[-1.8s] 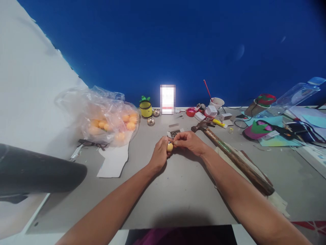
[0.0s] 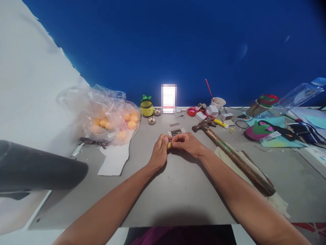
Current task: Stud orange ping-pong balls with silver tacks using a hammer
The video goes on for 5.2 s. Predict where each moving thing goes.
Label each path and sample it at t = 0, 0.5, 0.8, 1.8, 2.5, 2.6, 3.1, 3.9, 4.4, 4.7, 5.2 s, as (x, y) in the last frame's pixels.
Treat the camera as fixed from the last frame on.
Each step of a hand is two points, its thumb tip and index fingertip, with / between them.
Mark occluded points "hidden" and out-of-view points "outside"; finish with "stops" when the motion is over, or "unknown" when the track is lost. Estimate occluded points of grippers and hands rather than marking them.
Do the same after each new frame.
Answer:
claw hammer with wooden handle: (232, 157) (232, 157) (232, 157) (232, 157) (232, 157) (232, 157) (232, 157) (239, 156) (239, 151) (235, 144) (226, 138)
left hand: (168, 135)/(171, 142) (165, 135)/(169, 141) (163, 136)/(167, 141) (165, 139)/(168, 143) (170, 142)/(168, 142) (170, 140)/(167, 142) (170, 139)/(167, 143) (172, 144)/(170, 145) (172, 141)/(170, 145) (173, 139)/(170, 145) (176, 148)/(170, 141)
right hand: (170, 146)/(172, 145) (170, 143)/(169, 145) (171, 142)/(169, 144) (169, 143)/(170, 145) (169, 143)/(172, 143) (168, 142)/(172, 143) (171, 142)/(173, 143) (202, 130)/(209, 123) (205, 129)/(206, 128) (204, 126)/(204, 123) (196, 123)/(199, 119)

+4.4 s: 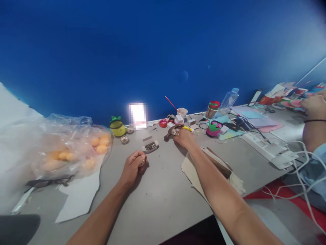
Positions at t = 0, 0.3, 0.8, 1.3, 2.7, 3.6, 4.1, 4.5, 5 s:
claw hammer with wooden handle: (204, 150) (198, 144) (187, 142) (173, 147) stops
left hand: (146, 156)/(145, 161) (146, 154)/(144, 161) (151, 162)/(145, 157) stops
right hand: (177, 137)/(178, 136) (175, 135)/(174, 132) (166, 134)/(167, 130) (154, 145)/(154, 145) (153, 148)/(154, 147) stops

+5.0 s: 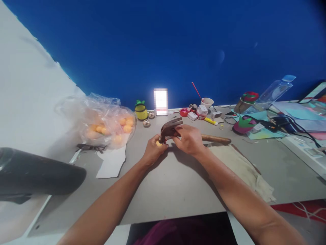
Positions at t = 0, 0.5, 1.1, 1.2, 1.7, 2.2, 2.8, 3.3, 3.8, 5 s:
orange ping-pong ball studded with tacks: (159, 144) (159, 143) (161, 143) (161, 144) (163, 146) (163, 146) (165, 141) (166, 139) (164, 141) (164, 141)
claw hammer with wooden handle: (196, 137) (197, 135) (206, 137) (213, 139) (225, 145) (223, 146) stops
left hand: (168, 146)/(166, 141) (168, 145)/(165, 141) (170, 146)/(167, 142) (170, 145)/(167, 143) (168, 140)/(168, 143) (164, 136)/(168, 143) (166, 137)/(165, 136) (164, 136)/(165, 135) (163, 135)/(165, 135) (166, 136)/(166, 140)
right hand: (174, 134)/(174, 132) (175, 133)/(175, 132) (179, 131)/(178, 126) (184, 126)/(184, 119) (198, 126)/(200, 122) (194, 124)/(195, 124) (163, 146)/(162, 138) (163, 144)/(159, 135) (161, 145)/(158, 136) (167, 137)/(168, 137)

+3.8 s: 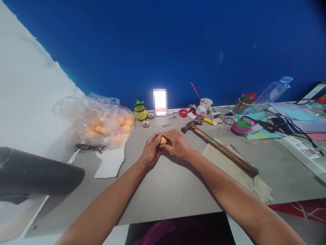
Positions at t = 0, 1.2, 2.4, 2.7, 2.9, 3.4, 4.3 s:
right hand: (160, 146)/(157, 136) (166, 138)/(167, 137) (167, 138)/(168, 138) (167, 138)/(169, 139) (167, 138)/(169, 138) (167, 137)/(168, 138) (165, 135)/(167, 137)

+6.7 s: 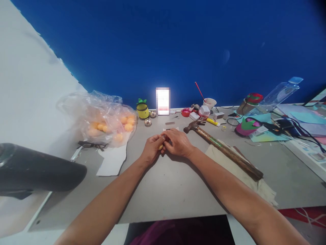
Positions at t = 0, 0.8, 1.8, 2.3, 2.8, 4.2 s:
orange ping-pong ball studded with tacks: (161, 146) (161, 145) (159, 145) (158, 141) (156, 139) (158, 134)
left hand: (168, 137)/(164, 142) (167, 138)/(164, 142) (165, 138)/(162, 141) (159, 141)/(161, 135) (157, 136)/(158, 134) (162, 136)/(159, 131)
right hand: (165, 142)/(161, 136) (165, 140)/(161, 136) (163, 139)/(162, 139) (162, 136)/(163, 135) (166, 135)/(165, 137) (163, 135)/(166, 135)

